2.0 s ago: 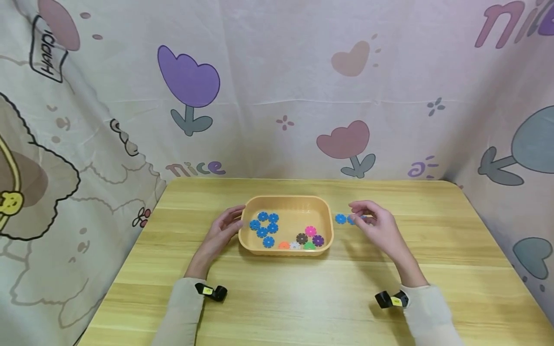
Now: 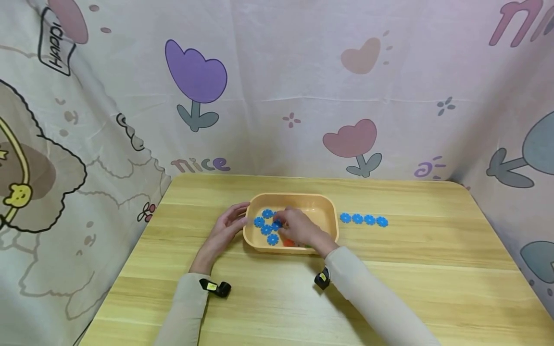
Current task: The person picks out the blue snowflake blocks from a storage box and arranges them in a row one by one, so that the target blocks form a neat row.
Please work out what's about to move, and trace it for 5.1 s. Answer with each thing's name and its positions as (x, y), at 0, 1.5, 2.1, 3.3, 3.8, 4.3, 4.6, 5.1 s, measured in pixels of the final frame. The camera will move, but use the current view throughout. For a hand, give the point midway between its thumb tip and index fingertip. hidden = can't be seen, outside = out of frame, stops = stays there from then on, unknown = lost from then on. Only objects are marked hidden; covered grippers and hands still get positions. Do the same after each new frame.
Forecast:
blue snowflake block: (276, 226) (295, 213) (315, 213) (366, 210) (382, 210) (392, 215) (395, 218) (395, 222)
right hand: (269, 228) (288, 214) (308, 216) (361, 212) (379, 211) (389, 215) (393, 219) (393, 223)

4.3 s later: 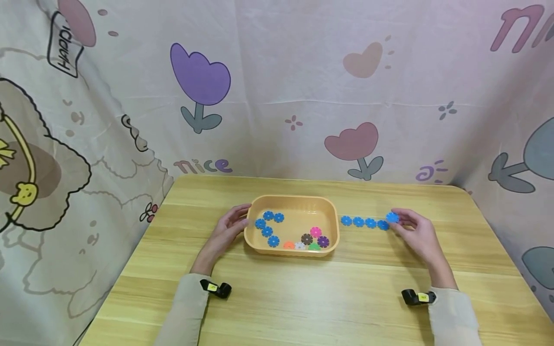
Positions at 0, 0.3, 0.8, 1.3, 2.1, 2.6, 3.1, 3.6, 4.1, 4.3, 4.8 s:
right hand: (390, 218) (394, 222) (394, 226) (393, 228) (392, 219) (373, 216) (352, 218) (325, 218) (297, 216) (287, 215) (275, 215)

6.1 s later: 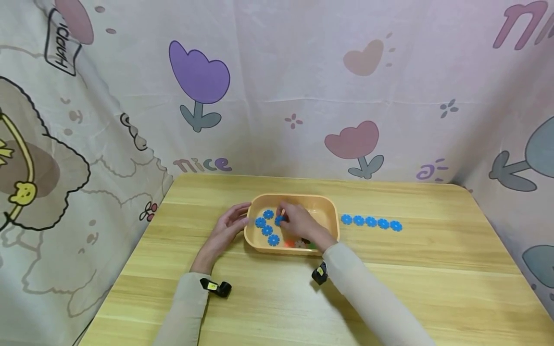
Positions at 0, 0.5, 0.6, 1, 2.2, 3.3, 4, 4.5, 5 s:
blue snowflake block: (279, 220) (286, 214) (289, 214) (300, 211) (357, 211) (405, 216) (410, 227) stops
right hand: (273, 221) (279, 215) (281, 214) (292, 212) (353, 212) (402, 216) (407, 228) stops

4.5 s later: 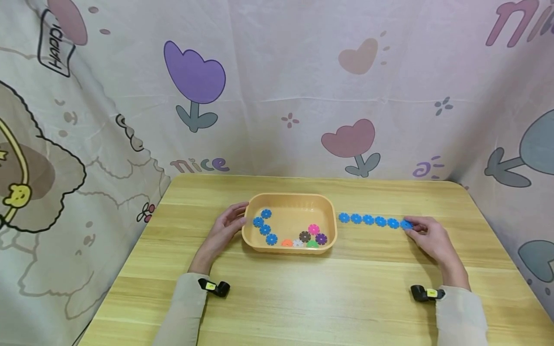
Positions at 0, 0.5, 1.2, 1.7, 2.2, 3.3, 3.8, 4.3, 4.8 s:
right hand: (404, 226) (404, 223) (380, 213) (360, 216) (335, 223) (272, 229) (264, 237) (265, 239) (268, 230)

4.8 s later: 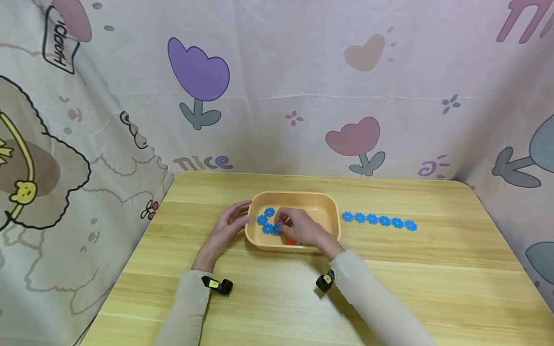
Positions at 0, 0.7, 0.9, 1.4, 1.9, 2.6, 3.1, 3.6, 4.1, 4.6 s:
blue snowflake block: (277, 229) (287, 219) (291, 217) (304, 217) (324, 215) (359, 211) (382, 208) (401, 210) (417, 215) (427, 223)
right hand: (271, 228) (280, 218) (284, 217) (296, 220) (318, 218) (355, 213) (378, 209) (398, 210) (415, 215) (423, 222)

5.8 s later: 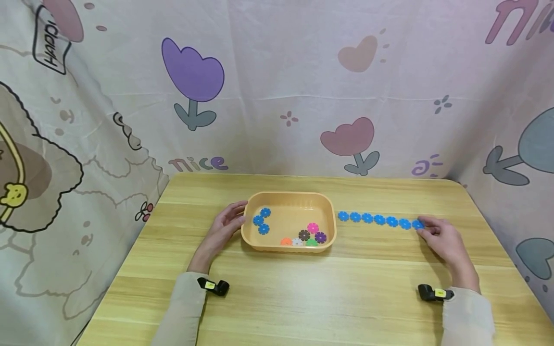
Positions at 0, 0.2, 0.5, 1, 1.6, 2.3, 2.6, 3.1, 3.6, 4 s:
right hand: (418, 225) (418, 222) (414, 213) (388, 209) (351, 213) (304, 213) (286, 215) (267, 220) (258, 227) (258, 231)

